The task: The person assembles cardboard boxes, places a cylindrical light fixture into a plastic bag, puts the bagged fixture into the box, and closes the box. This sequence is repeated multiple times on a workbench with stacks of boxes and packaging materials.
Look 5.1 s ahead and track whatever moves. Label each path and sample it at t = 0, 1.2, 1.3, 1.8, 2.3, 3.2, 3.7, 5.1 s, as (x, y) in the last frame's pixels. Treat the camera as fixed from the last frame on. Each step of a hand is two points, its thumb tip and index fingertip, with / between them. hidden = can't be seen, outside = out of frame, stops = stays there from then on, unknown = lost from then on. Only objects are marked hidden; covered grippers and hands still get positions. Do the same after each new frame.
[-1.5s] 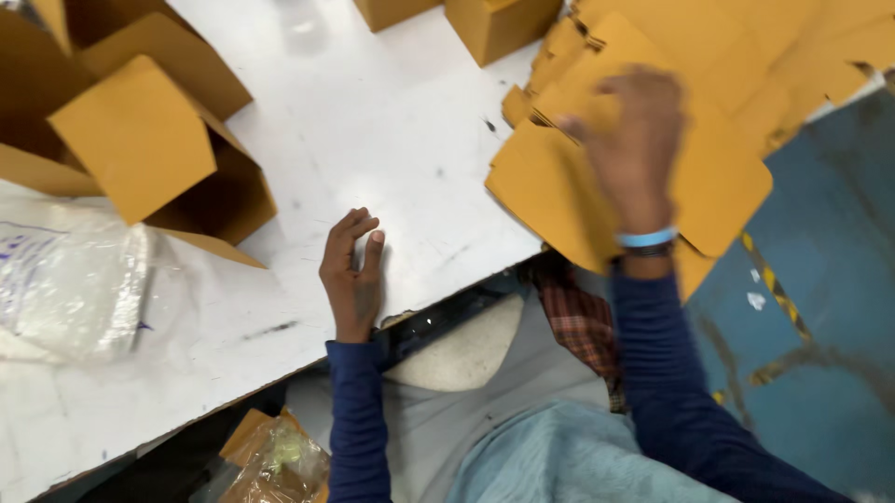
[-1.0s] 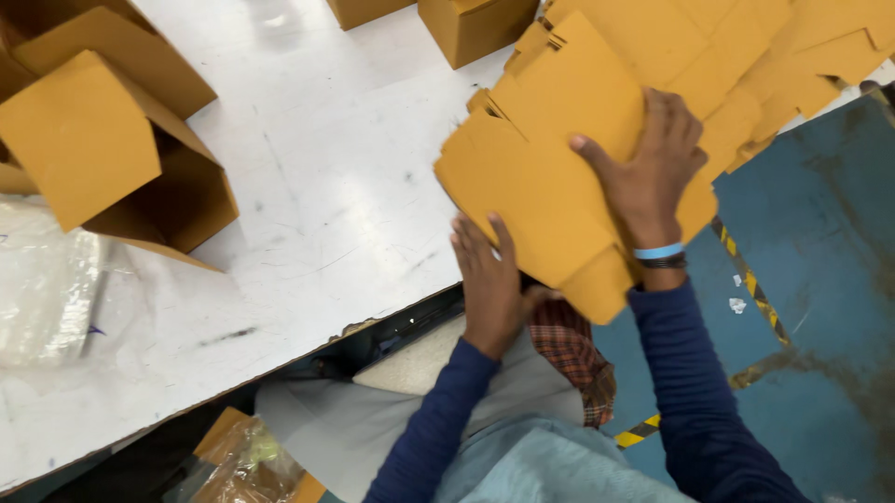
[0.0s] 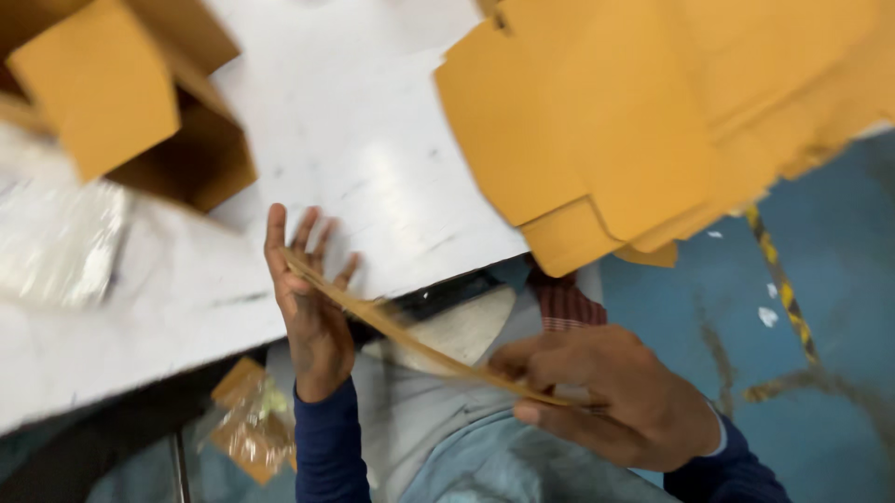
brown cardboard box: (413, 342) (361, 370) (365, 375) (397, 353) (416, 369) (429, 380) (362, 376) (277, 195)
left hand: (303, 264)/(276, 211) (357, 355)/(293, 310) (376, 363)/(314, 316) (397, 352)/(369, 319) (432, 362)/(394, 304) (441, 364)/(425, 354) (386, 383)/(380, 347) (347, 269)/(200, 213)
right hand: (536, 402)/(541, 384) (453, 308)/(445, 233) (458, 314)/(449, 251) (462, 315)/(441, 280) (495, 343)/(464, 314) (455, 346)/(439, 310) (517, 260)/(492, 247) (337, 202)/(314, 209)

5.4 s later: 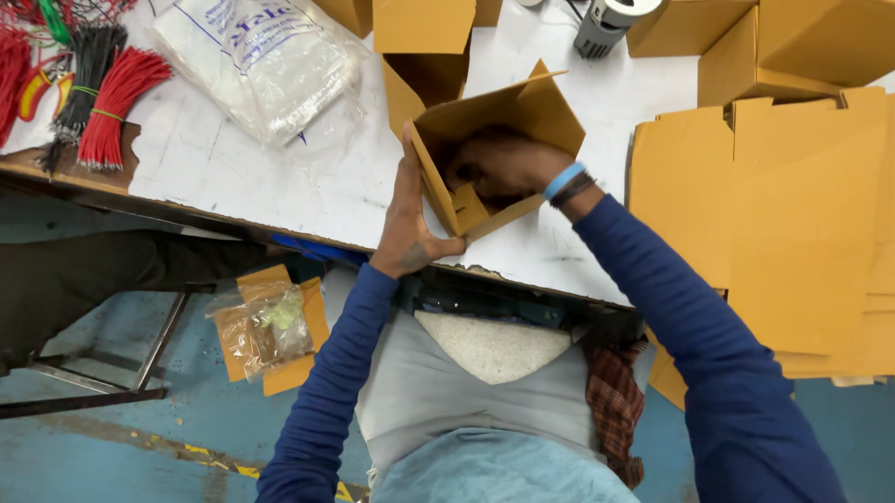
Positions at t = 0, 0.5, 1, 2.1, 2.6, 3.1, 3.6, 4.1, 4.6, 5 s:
brown cardboard box: (492, 154) (456, 137) (476, 112) (508, 78) stops
cylindrical light fixture: (611, 22) (611, 22) (605, 55) (586, 183) stops
clear plastic bag: hidden hidden hidden hidden (272, 73) (413, 136) (504, 251) (509, 278) (541, 304) (565, 329)
left hand: (466, 239)/(405, 127) (451, 231)/(378, 127) (438, 198)/(396, 118) (464, 172)/(441, 131) (299, 67)/(303, 60) (411, 157)/(395, 180) (513, 259)/(511, 263) (497, 253)/(509, 268) (545, 379)/(534, 341) (517, 312)/(489, 231)
right hand: (476, 187)/(452, 181) (494, 140)/(476, 125) (591, 75)/(611, 69) (541, 221)/(650, 191) (538, 220)/(600, 175) (544, 223)/(651, 193) (512, 287)/(524, 269) (524, 294)/(536, 295) (567, 273)/(558, 279) (599, 319)/(615, 306)

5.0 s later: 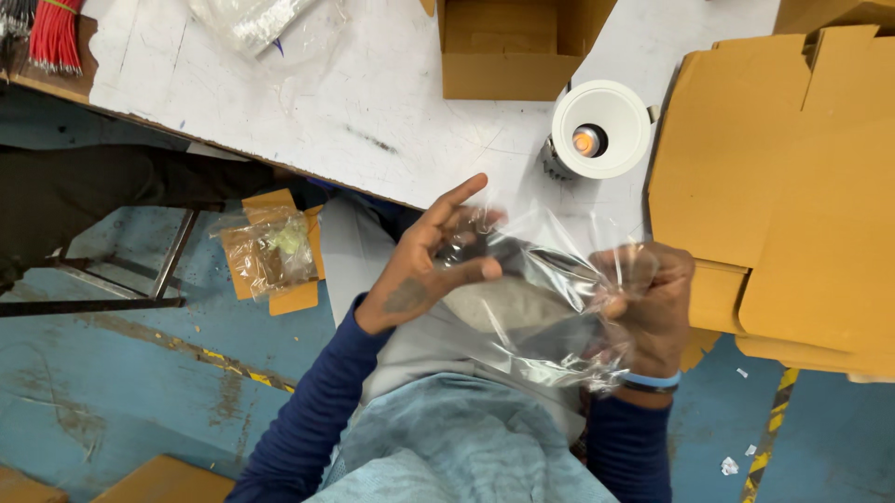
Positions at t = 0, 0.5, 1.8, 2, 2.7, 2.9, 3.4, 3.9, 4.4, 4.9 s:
cylindrical light fixture: (597, 131) (597, 131) (597, 131) (581, 168) (590, 174) (577, 179) (594, 185) (605, 195) (598, 188) (626, 141)
clear plastic bag: (552, 293) (478, 291) (634, 178) (630, 166) (628, 211) (596, 230) (630, 207) (626, 219) (617, 216) (665, 171)
left hand: (497, 274)/(481, 177) (524, 253)/(535, 235) (555, 95)/(561, 119) (535, 101)/(555, 125) (533, 134)/(545, 133) (532, 134)/(544, 131) (537, 152)/(564, 132) (546, 193)/(554, 102) (542, 197)/(544, 154) (547, 133)/(559, 131)
right hand: (594, 285)/(613, 273) (541, 255)/(548, 228) (640, 120)/(647, 110) (605, 161)/(596, 146) (627, 142)/(610, 138) (629, 155)/(618, 135) (640, 145)/(625, 133) (655, 149)/(647, 137) (644, 164)/(659, 152) (647, 178)/(671, 146)

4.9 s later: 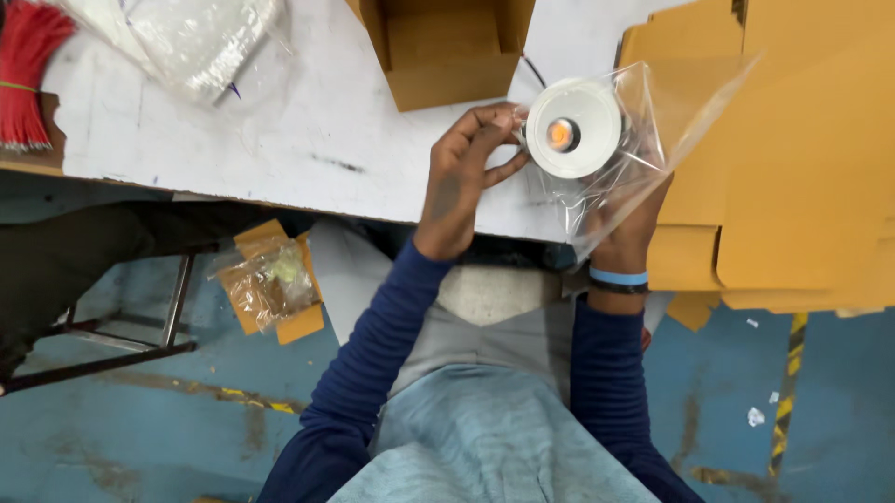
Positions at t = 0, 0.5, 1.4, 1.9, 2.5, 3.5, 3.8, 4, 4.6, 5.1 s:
brown cardboard box: (447, 49) (447, 49) (447, 49) (447, 49) (447, 49) (452, 37) (442, 27) (458, 25) (465, 25) (468, 38)
cylindrical light fixture: (572, 129) (571, 103) (562, 111) (548, 107) (590, 263) (424, 79) (450, 79) (468, 63) hidden hidden
clear plastic bag: (622, 147) (638, 135) (564, 116) (544, 119) (575, 253) (427, 74) (486, 67) (489, 50) hidden hidden
white LED driver with cable: hidden hidden hidden hidden outside (521, 171) (529, 171) (537, 191) outside (443, 34)
left hand: (503, 130)/(515, 125) (542, 119)/(535, 73) (500, 129)/(487, 99) (509, 168)/(504, 73) (356, 82)/(306, 42) (367, 79)/(318, 33) (477, 80)/(473, 38) (488, 63)/(468, 37) (473, 95)/(466, 66) (494, 101)/(471, 86)
right hand: (608, 155)/(627, 120) (628, 124)/(617, 104) (601, 141)/(618, 100) (557, 159)/(564, 145) (534, 241)/(604, 198) (461, 84)/(434, 43) (534, 198)/(555, 125) (549, 222)/(566, 170) outside (466, 33)/(436, 12)

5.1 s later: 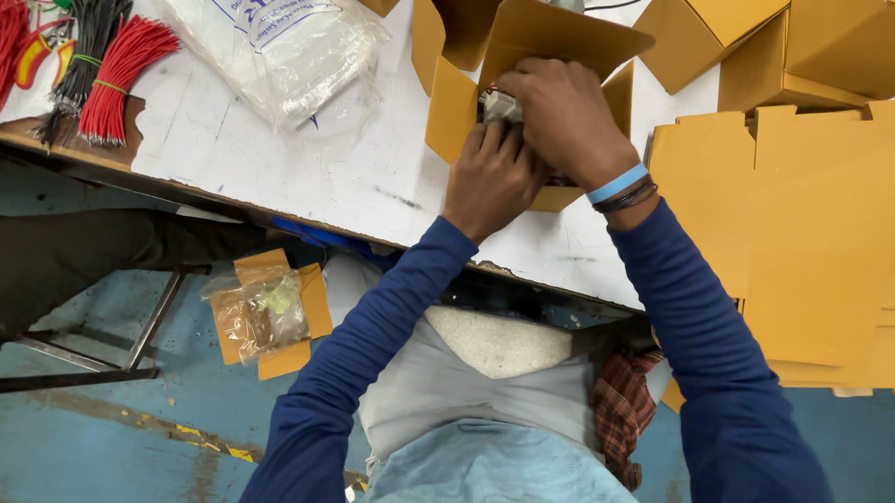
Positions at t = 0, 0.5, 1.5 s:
brown cardboard box: (531, 112) (549, 131) (559, 136)
white LED driver with cable: (506, 106) (525, 129) (563, 124)
left hand: (543, 165)/(524, 150) (483, 155)/(485, 136) (533, 154)/(525, 63)
right hand: (529, 108)/(506, 88) (521, 106)/(513, 87) (585, 193)/(629, 131)

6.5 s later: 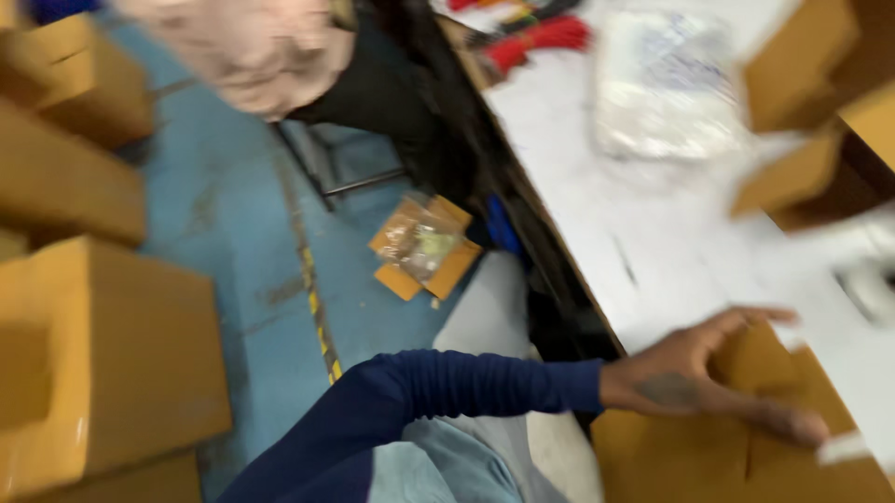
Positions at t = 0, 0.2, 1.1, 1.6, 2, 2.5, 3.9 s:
brown cardboard box: (727, 433) (698, 412) (604, 429) (577, 447) (547, 459) (524, 463) (766, 309)
left hand: (783, 421)/(784, 333) (752, 415)/(760, 346) (601, 405)/(616, 355) (585, 436)/(616, 402) (561, 468)/(560, 450) (544, 459)/(551, 439) (662, 384)/(675, 236)

